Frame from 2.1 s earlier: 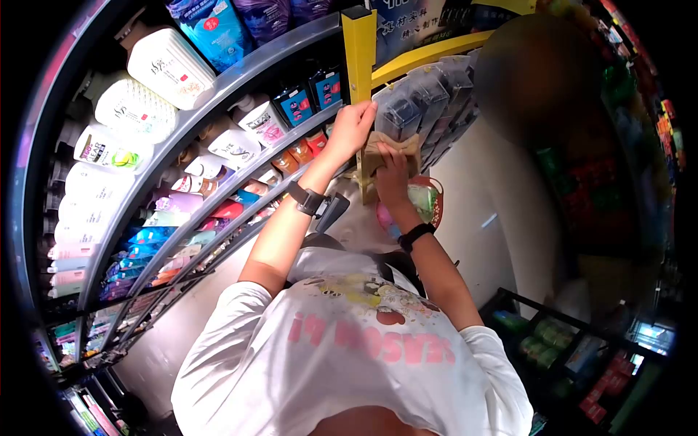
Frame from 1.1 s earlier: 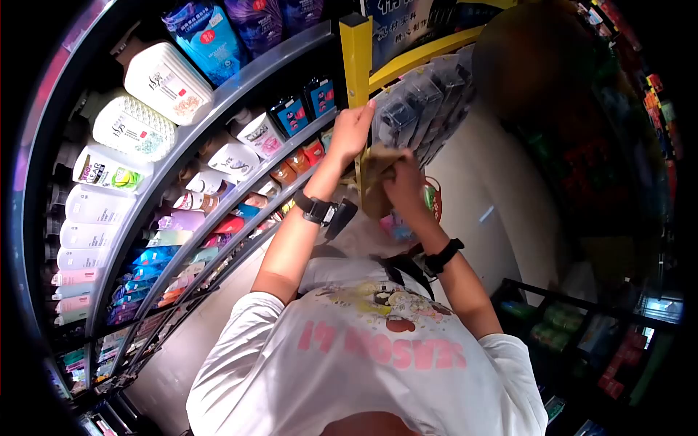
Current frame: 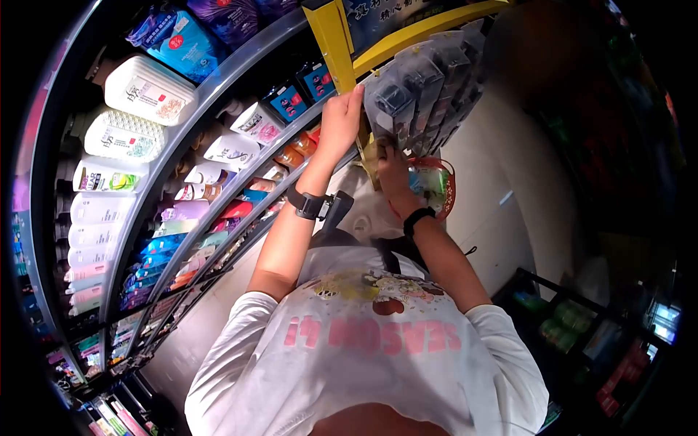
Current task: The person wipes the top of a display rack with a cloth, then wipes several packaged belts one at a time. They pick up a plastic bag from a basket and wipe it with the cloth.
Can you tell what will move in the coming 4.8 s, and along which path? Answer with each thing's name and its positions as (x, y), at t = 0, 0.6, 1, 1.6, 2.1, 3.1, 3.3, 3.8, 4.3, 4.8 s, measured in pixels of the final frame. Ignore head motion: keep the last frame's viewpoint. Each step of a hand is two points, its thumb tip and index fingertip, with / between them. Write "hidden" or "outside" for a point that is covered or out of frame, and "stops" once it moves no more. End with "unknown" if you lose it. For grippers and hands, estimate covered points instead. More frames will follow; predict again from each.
tan cleaning cloth: (377, 156) (436, 130) (409, 103) (398, 150) (394, 157) (392, 168) (400, 168) (407, 157) (491, 127) (510, 127)
left hand: (361, 85)/(356, 107) (409, 121)/(373, 91) (393, 116)/(372, 92) (396, 118)/(372, 96) (398, 119)/(371, 97) (406, 113)/(372, 96) (405, 116)/(369, 99) (399, 120)/(360, 108) (442, 128)/(414, 109) (438, 114)/(390, 94)
right hand: (384, 160)/(383, 154) (438, 123)/(439, 119) (416, 112)/(407, 89) (407, 143)/(398, 130) (395, 149)/(392, 142) (403, 140)/(385, 131) (412, 166)/(405, 155) (416, 142)/(416, 130) (490, 120)/(488, 105) (509, 122)/(502, 107)

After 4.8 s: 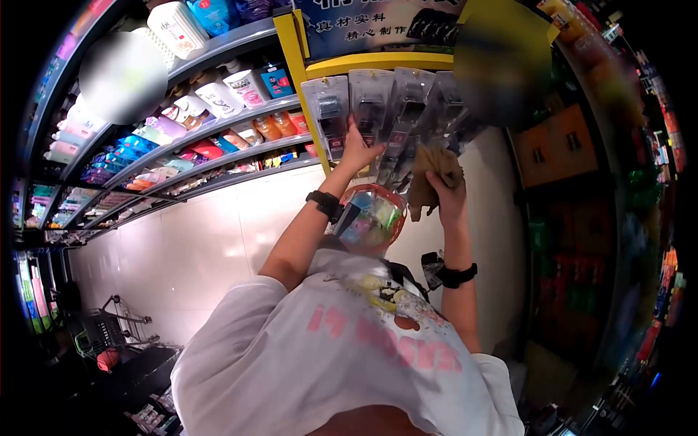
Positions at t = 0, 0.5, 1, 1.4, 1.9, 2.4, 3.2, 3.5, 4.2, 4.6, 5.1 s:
tan cleaning cloth: (433, 174) (424, 125) (371, 97) (393, 97) (376, 97) (369, 104) (402, 97) (403, 144) (406, 156) (394, 211) (371, 200)
belt in clear plastic package: (370, 108) (376, 107) (367, 106) (370, 106) (370, 107) (371, 104) (375, 113) (375, 116) (375, 117) (376, 118) (381, 117)
left hand: (384, 142)/(350, 108) (384, 139)/(362, 117) (386, 133)/(363, 113) (386, 133)/(361, 111) (385, 135)/(360, 113) (379, 141)/(370, 115) (383, 148)/(374, 119) (381, 150)/(375, 123) (382, 148)/(380, 129) (384, 149)/(379, 129) (392, 147)/(383, 120)
right hand: (430, 168)/(436, 154) (413, 117)/(419, 104) (375, 107)/(373, 100) (393, 96)/(394, 90) (372, 102)/(374, 97) (361, 115)/(365, 111) (397, 94)/(396, 81) (401, 135)/(403, 130) (402, 158)/(404, 147) (401, 199)/(398, 190) (385, 192)/(377, 185)

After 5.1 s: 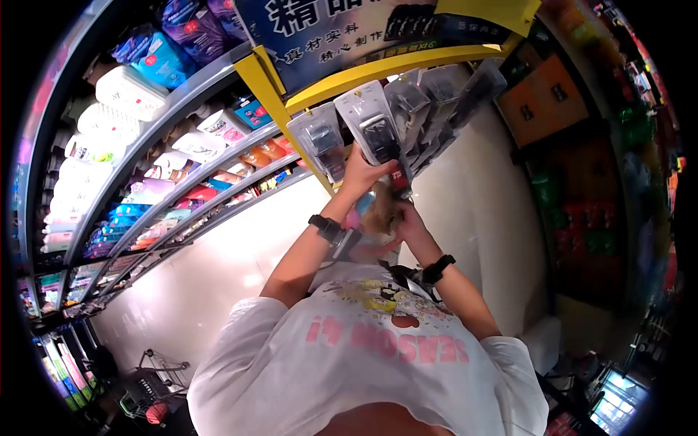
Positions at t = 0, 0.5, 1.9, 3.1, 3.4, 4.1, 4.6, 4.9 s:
tan cleaning cloth: (381, 210) (375, 174) (469, 191) (439, 111) (430, 97) (431, 184) (415, 210) (422, 201)
belt in clear plastic package: (375, 132) (377, 124) (362, 126) stops
belt in clear plastic package: (409, 105) (409, 105) (408, 107) (409, 122) (412, 124) (415, 122) (419, 121) (414, 119)
left hand: (392, 159)/(376, 132) (350, 134)/(373, 135) (427, 131)/(384, 118) (417, 152)/(398, 128) (419, 151)/(400, 126) (422, 151)/(403, 135) (431, 147)/(404, 137) (429, 147)/(398, 131)
right hand: (393, 199)/(383, 194) (388, 160)/(377, 151) (480, 183)/(473, 172) (434, 109)/(433, 101) (432, 104)/(427, 94) (426, 175)/(418, 160) (425, 193)/(414, 189) (430, 190)/(421, 185)

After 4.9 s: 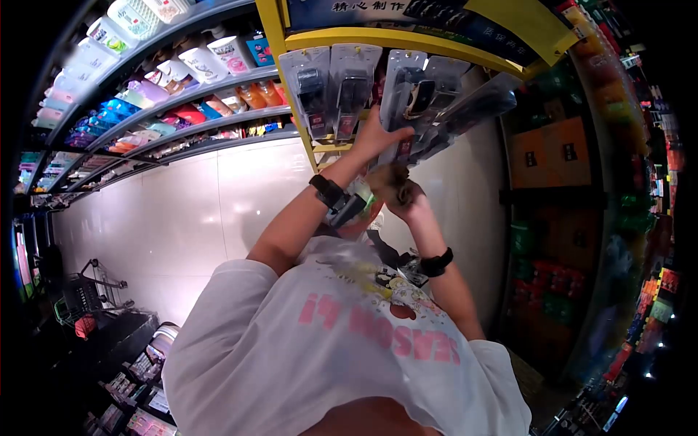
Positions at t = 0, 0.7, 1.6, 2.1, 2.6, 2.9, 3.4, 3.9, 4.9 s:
tan cleaning cloth: (388, 183) (410, 91) (441, 188) (476, 147) (495, 134) (481, 114) (484, 183) (484, 152) (456, 82)
belt in clear plastic package: (444, 86) (444, 86) (444, 86) (444, 90) (438, 94) (441, 88) (442, 87) (455, 97) (447, 100)
left hand: (412, 128)/(388, 105) (374, 104)/(381, 108) (384, 142)/(372, 129) (440, 122)/(420, 100) (428, 117)/(407, 91) (434, 112)/(411, 84) (441, 110)/(419, 86) (456, 120)/(434, 94) (446, 124)/(425, 99)
right hand: (400, 175)/(392, 166) (392, 106)/(390, 93) (452, 182)/(449, 172) (490, 141)/(489, 128) (505, 124)/(504, 113) (485, 107)/(483, 103) (487, 175)/(488, 170) (486, 146)/(484, 141) (453, 94)/(455, 73)

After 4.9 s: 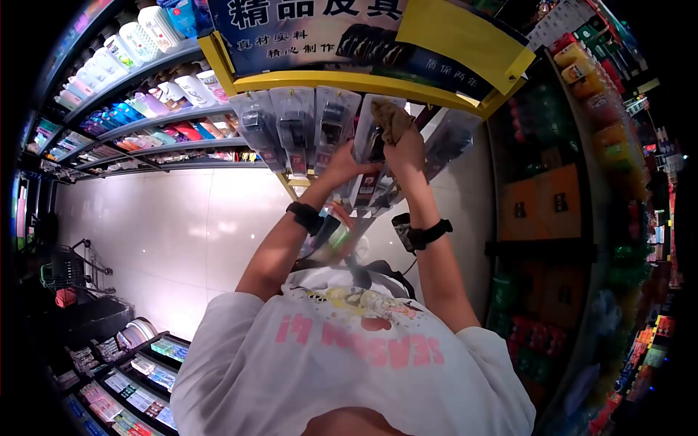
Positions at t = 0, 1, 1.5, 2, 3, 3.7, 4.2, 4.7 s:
tan cleaning cloth: (390, 120) (361, 226) (414, 208) (373, 124) (389, 185) (465, 215) (462, 134) (471, 153)
left hand: (380, 164)/(366, 139) (384, 164)/(375, 145) (387, 165)/(378, 149) (380, 165)/(373, 141) (367, 139)/(380, 143) (399, 207)/(399, 186) (455, 152)/(447, 127) (455, 157)/(444, 126)
right hand: (386, 133)/(391, 111) (373, 214)/(370, 204) (422, 201)/(419, 188) (359, 139)/(362, 121) (370, 205)/(371, 190) (476, 201)/(472, 197) (455, 144)/(462, 127) (469, 143)/(467, 140)

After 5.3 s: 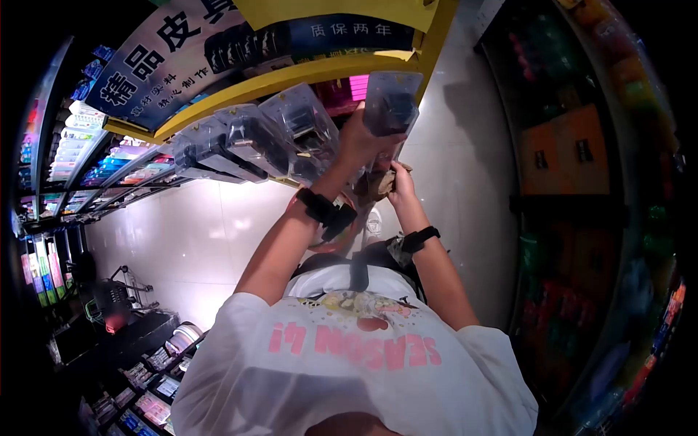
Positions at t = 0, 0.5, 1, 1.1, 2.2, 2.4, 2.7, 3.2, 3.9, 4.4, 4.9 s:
tan cleaning cloth: (378, 182) (398, 185) (437, 126) (435, 122) (381, 114) (381, 113) (382, 103) (396, 126) (419, 207) (442, 203) (439, 126)
belt in clear plastic package: (390, 110) (400, 113) (396, 109) (398, 108) (396, 117) (392, 115) (392, 122) (400, 121) (411, 124) (403, 125) (403, 125)
left hand: (403, 133)/(382, 108) (421, 138)/(395, 107) (414, 140)/(398, 108) (414, 138)/(396, 107) (402, 137)/(386, 98) (394, 134)/(393, 101) (363, 128)/(383, 129) (373, 134)/(383, 130) (387, 133)/(394, 140) (381, 128)/(394, 135) (377, 125)/(384, 135)
right hand: (394, 158)/(388, 156) (419, 165)/(408, 160) (441, 111)/(433, 107) (425, 111)/(425, 106) (373, 129)/(364, 110) (382, 135)/(365, 116) (364, 112)/(366, 101) (372, 142)/(369, 129) (409, 224)/(408, 214) (458, 188)/(451, 184) (459, 105)/(445, 98)

